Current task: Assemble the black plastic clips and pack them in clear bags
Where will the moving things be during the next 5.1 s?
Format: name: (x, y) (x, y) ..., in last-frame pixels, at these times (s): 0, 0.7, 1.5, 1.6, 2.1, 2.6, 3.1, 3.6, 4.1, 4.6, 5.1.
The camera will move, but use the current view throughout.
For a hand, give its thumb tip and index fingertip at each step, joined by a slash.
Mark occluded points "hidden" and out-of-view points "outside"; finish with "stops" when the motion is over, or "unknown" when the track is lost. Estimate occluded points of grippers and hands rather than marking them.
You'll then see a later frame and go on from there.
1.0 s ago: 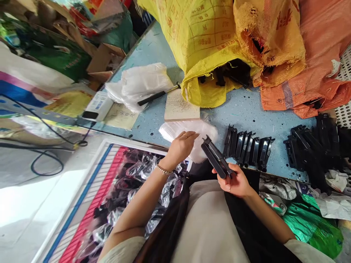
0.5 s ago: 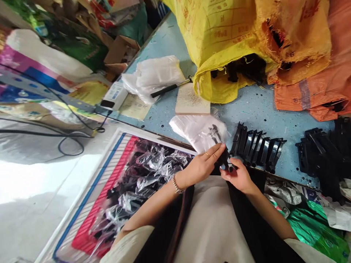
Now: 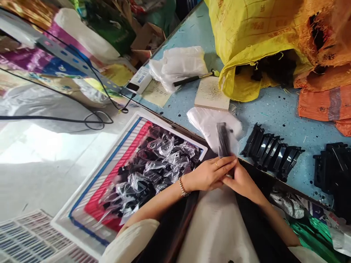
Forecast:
black plastic clip: (253, 142) (252, 140) (246, 159) (236, 157) (236, 148) (240, 147) (183, 152) hidden hidden hidden hidden
black plastic clip: (264, 150) (264, 150) (264, 150) (264, 150) (264, 150) (264, 150) (264, 150) (264, 150) (264, 145) (240, 154) (234, 140)
clear plastic bag: hidden hidden (225, 136) (224, 135) (231, 132) (232, 133) (190, 148) hidden hidden hidden hidden
left hand: (225, 175)/(239, 162) (220, 146)/(218, 144) (222, 138)/(223, 137) (218, 135)/(223, 137) (226, 158)/(244, 147) (224, 160)/(235, 148) (181, 153)/(183, 153) (207, 140)/(205, 138) (228, 136)/(226, 138) (220, 134)/(228, 134) (234, 170)/(252, 162)
right hand: (221, 173)/(222, 160) (248, 150)/(257, 152) (249, 165)/(247, 171) (244, 164)/(245, 172) (238, 152)/(237, 157) (241, 152)/(238, 160) (238, 166)/(233, 157) (270, 142)/(259, 137) (263, 157)/(259, 160) (239, 161)/(234, 164) (237, 158)/(236, 163)

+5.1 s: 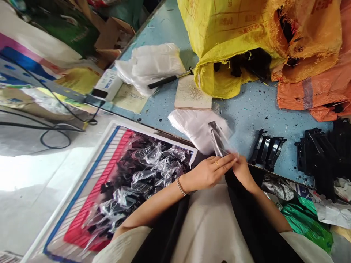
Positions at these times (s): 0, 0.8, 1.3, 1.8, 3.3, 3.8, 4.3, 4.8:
black plastic clip: (259, 148) (259, 148) (257, 144) (231, 152) hidden hidden hidden hidden
black plastic clip: (274, 153) (274, 153) (274, 153) (274, 153) (274, 153) (262, 145) (231, 154) (230, 147)
left hand: (222, 170)/(237, 160) (178, 138)/(177, 138) (211, 137)/(209, 139) (206, 135)/(210, 135) (195, 170)/(194, 172) (213, 137)/(212, 140) (206, 135)/(210, 136) (213, 153)/(226, 146)
right hand: (225, 157)/(225, 162) (264, 144)/(253, 140) (255, 151)/(258, 150) (230, 158)/(226, 159) (286, 151)/(278, 141) (264, 151)/(261, 151) (229, 164)/(227, 165) (226, 153)/(224, 158)

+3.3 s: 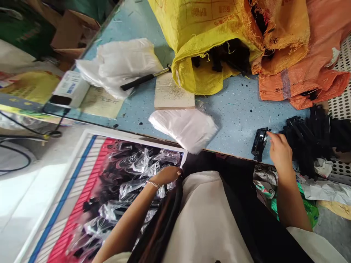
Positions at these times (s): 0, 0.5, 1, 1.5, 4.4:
black plastic clip: (260, 144) (246, 136) (212, 148) (212, 142) hidden
left hand: (186, 171)/(185, 173) (200, 135)/(199, 138) (192, 133)/(196, 133) (200, 150)/(212, 141) (220, 53)/(215, 51)
right hand: (270, 140)/(263, 131) (251, 142)/(249, 143) (218, 159)/(216, 161) (215, 149)/(213, 154) (239, 100)/(235, 100)

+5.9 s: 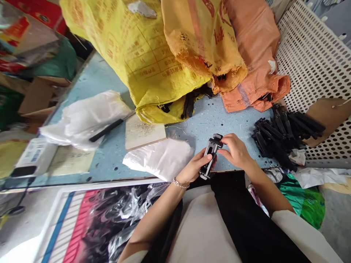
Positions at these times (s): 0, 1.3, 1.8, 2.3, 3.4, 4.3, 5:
black plastic clip: (211, 156) (206, 154) (197, 144) (215, 155) (212, 154) stops
black plastic clip: hidden hidden hidden (186, 102) (195, 142) (204, 148) (208, 148)
black plastic clip: hidden hidden hidden hidden hidden (202, 89) (191, 125)
left hand: (211, 155)/(214, 155) (206, 141)/(209, 149) (198, 138)/(200, 141) (211, 145)/(210, 138) (201, 144)/(196, 130) (202, 144)/(200, 134) (200, 135)/(193, 124)
right hand: (219, 150)/(219, 143) (201, 172)/(212, 170) (205, 164)/(211, 167) (186, 108)/(191, 110) (203, 129)/(209, 142) (205, 97)/(207, 94) (206, 130)/(209, 125)

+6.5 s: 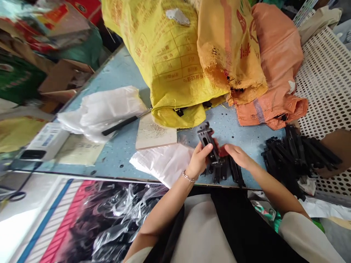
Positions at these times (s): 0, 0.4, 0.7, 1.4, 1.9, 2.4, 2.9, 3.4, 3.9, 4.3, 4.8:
black plastic clip: (236, 171) (236, 171) (236, 171) (236, 171) (236, 171) (236, 171) (247, 168) (242, 161) stops
black plastic clip: (208, 142) (213, 157) (206, 154) (203, 156) (214, 166) stops
black plastic clip: hidden hidden hidden hidden (207, 144) (209, 157) (202, 163) (205, 183) (214, 175) (216, 180) (215, 183)
left hand: (213, 143)/(215, 136) (217, 151)/(216, 152) (208, 147)/(209, 145) (203, 152)/(202, 145) (211, 146)/(211, 136) (212, 153)/(214, 153) (207, 158)/(206, 158) (206, 169)/(216, 176) (192, 174)/(189, 172) (183, 166)/(184, 170) (185, 165)/(185, 169)
right hand: (225, 146)/(221, 155) (222, 140)/(220, 149) (205, 180)/(212, 177) (209, 102)/(208, 102) (225, 147)/(223, 154) (216, 165)/(217, 165) (239, 167)/(244, 162) (232, 172)/(226, 159) (224, 187)/(221, 183) (219, 190)/(215, 190) (220, 196)/(219, 202)

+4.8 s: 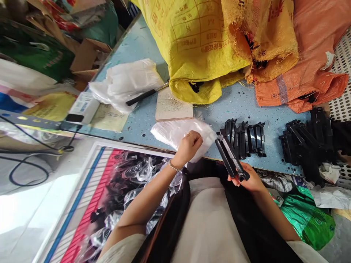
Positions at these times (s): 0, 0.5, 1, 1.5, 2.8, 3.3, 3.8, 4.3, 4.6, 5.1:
black plastic clip: (241, 140) (241, 140) (241, 140) (241, 140) (241, 140) (241, 140) (241, 140) (240, 141) (235, 144) (219, 155)
black plastic clip: (230, 132) (230, 132) (230, 132) (227, 138) (208, 159) (214, 152) (169, 180) hidden hidden hidden
black plastic clip: (230, 156) (213, 148) (186, 154) hidden hidden hidden hidden hidden hidden hidden
clear plastic bag: (202, 139) (195, 134) (188, 147) hidden hidden hidden hidden hidden hidden hidden
clear plastic bag: hidden hidden hidden hidden (194, 137) (197, 137) (177, 168) hidden hidden hidden
left hand: (201, 138)/(201, 142) (199, 150)/(208, 138) (191, 182)/(199, 166) unknown
right hand: (235, 168)/(233, 174) (220, 153)/(212, 160) (203, 168)/(199, 167) (232, 124)/(224, 125) (219, 168)/(217, 169) (222, 162)/(216, 163) (210, 175)/(205, 167) (238, 149)/(241, 150) (242, 154)/(245, 152) (227, 165)/(229, 170)

